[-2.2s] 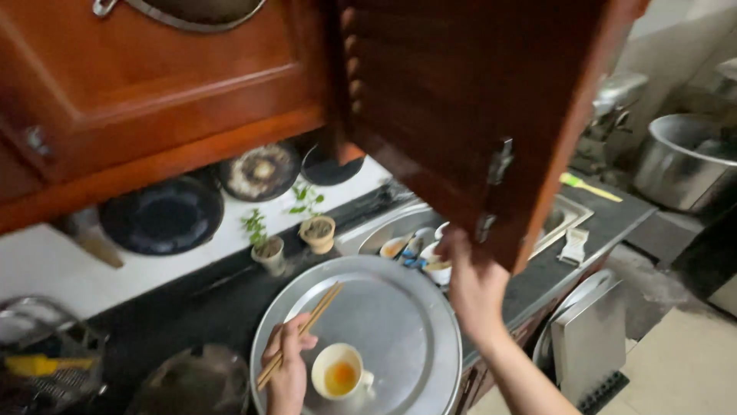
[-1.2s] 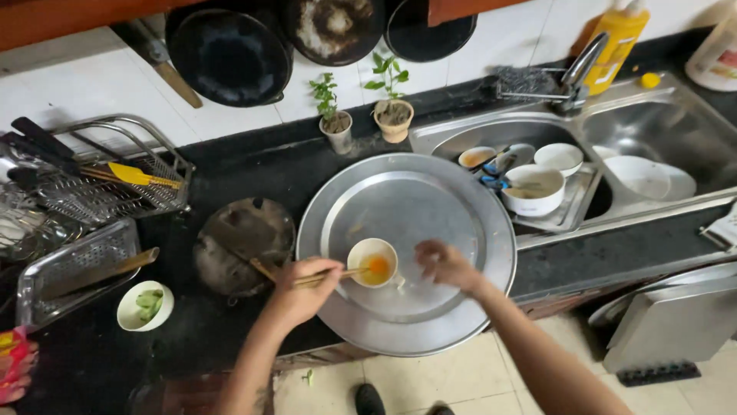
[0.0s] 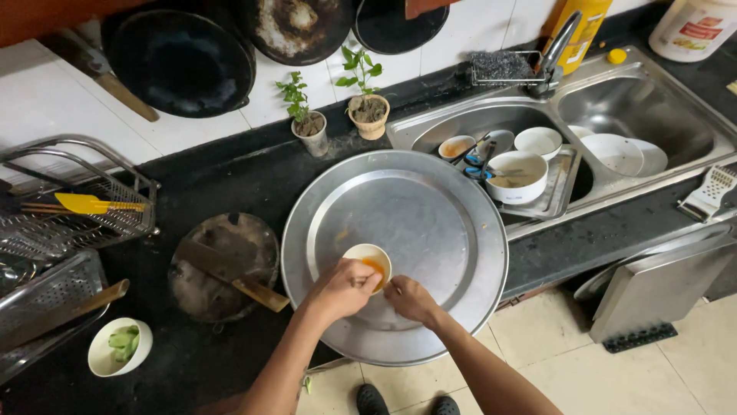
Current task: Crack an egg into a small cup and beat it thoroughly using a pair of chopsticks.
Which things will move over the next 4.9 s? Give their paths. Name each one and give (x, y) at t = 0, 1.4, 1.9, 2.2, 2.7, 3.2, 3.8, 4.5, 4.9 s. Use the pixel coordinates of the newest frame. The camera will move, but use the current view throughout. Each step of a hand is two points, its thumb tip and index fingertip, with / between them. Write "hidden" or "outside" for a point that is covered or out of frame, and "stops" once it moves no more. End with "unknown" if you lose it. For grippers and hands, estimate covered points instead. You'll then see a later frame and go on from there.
pair of wooden chopsticks: (359, 280) (364, 282) (354, 279) (363, 286) (355, 278) (362, 291) (358, 292) (371, 291) (373, 298)
left hand: (376, 274)/(371, 292) (390, 282)/(384, 291) (372, 267)/(365, 282) (386, 281)/(379, 298) (371, 263)/(378, 261) (375, 287)/(378, 295) (377, 283)/(368, 292) (389, 289)/(384, 303) (382, 296)/(387, 303)

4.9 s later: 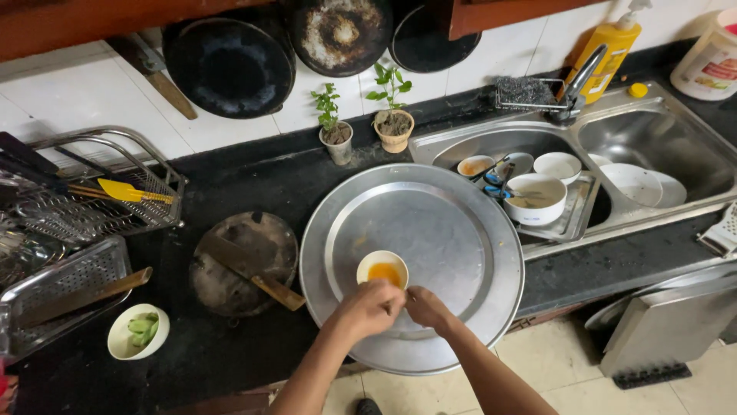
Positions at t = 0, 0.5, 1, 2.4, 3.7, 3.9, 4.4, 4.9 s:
pair of wooden chopsticks: (386, 304) (380, 282) (376, 290) (383, 293) (382, 284) (384, 287) (380, 289) (382, 302)
left hand: (395, 303)/(399, 310) (395, 290)/(397, 291) (390, 281)/(382, 289) (403, 285)/(402, 295) (397, 285)/(399, 287) (406, 286)/(401, 293) (397, 278)/(397, 282) (398, 297)/(391, 300)

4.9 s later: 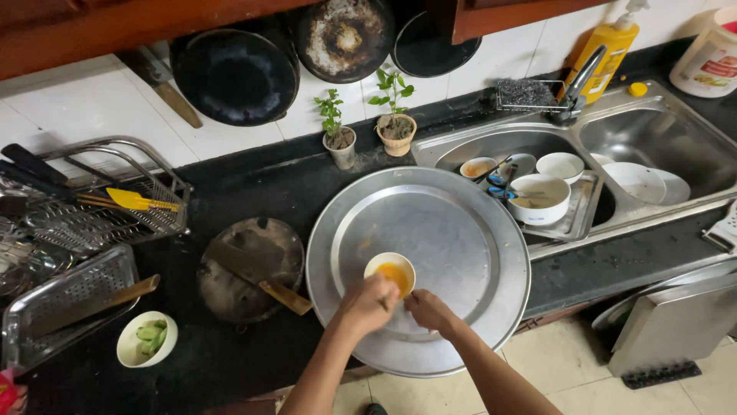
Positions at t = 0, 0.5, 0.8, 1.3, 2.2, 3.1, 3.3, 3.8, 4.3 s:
pair of wooden chopsticks: (385, 301) (384, 291) (374, 280) (379, 293) (394, 300) (388, 275) (389, 279) (392, 284) (409, 308)
left hand: (401, 295)/(394, 298) (410, 286)/(403, 295) (389, 265)/(389, 272) (393, 293)/(392, 297) (407, 298)/(398, 309) (397, 278)/(402, 281) (402, 277)/(394, 294) (401, 277)/(396, 282) (410, 311)/(411, 314)

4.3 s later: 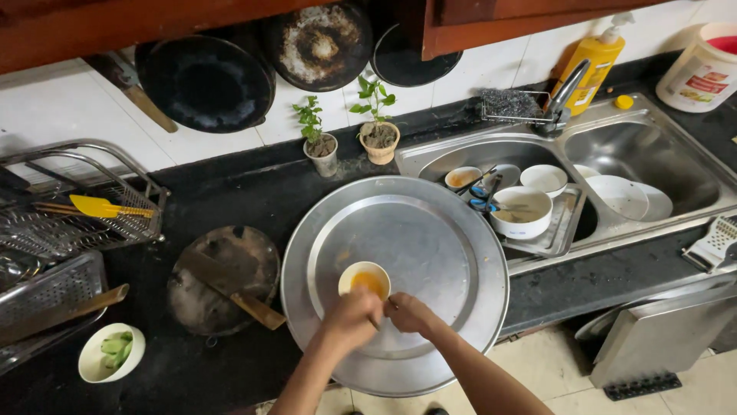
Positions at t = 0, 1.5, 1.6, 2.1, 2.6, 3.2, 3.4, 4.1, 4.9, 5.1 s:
pair of wooden chopsticks: (372, 318) (357, 299) (372, 312) (353, 291) (364, 307) (361, 306) (356, 298) (364, 306) (358, 304) (357, 300)
left hand: (373, 321)/(374, 324) (367, 287)/(357, 303) (389, 302)/(380, 318) (365, 284)/(372, 286) (378, 294)/(372, 310) (368, 297)/(365, 303) (367, 290)/(364, 301) (379, 302)/(366, 315) (369, 294)/(363, 308) (368, 289)/(360, 304)

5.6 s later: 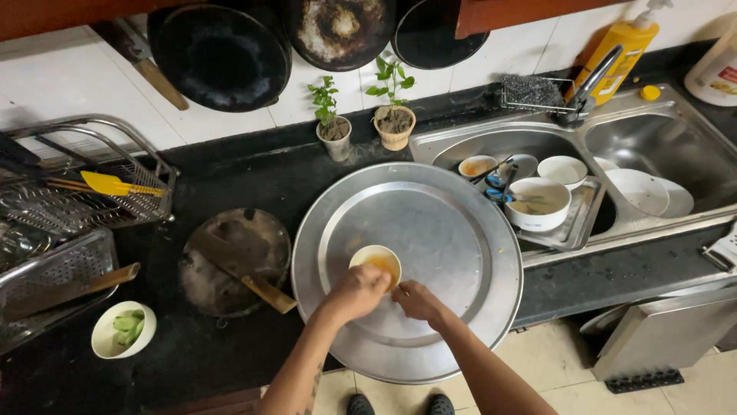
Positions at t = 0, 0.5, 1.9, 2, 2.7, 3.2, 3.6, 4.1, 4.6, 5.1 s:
pair of wooden chopsticks: (374, 281) (360, 271) (371, 282) (363, 270) (375, 284) (377, 284) (375, 288) (361, 277) (365, 279) (375, 285)
left hand: (388, 280)/(377, 292) (376, 255)/(372, 271) (391, 279)/(382, 289) (377, 260)/(375, 273) (383, 284)/(379, 293) (391, 280)/(383, 292) (396, 282)/(390, 289) (381, 270)/(378, 278) (375, 276)/(364, 285) (387, 279)/(384, 296)

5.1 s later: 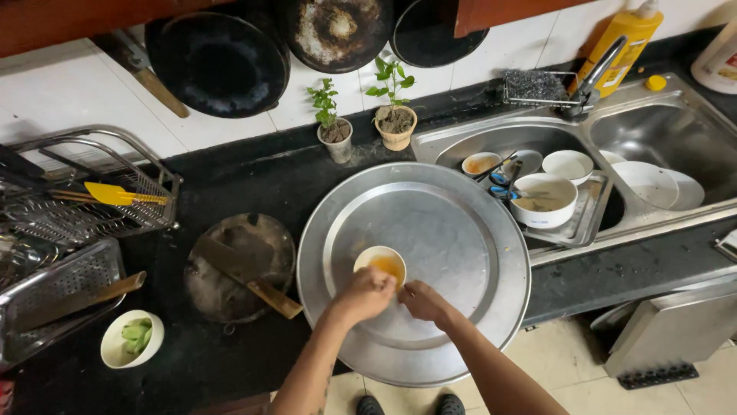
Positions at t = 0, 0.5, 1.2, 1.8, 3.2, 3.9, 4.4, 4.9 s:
pair of wooden chopsticks: (380, 284) (371, 269) (369, 267) (368, 266) (380, 279) (380, 277) (371, 267) (376, 275)
left hand: (392, 278)/(389, 295) (387, 262)/(389, 261) (383, 271)/(376, 277) (380, 252)/(380, 269) (392, 275)/(394, 284) (396, 272)/(389, 285) (386, 254)/(383, 270) (386, 270)/(379, 281)

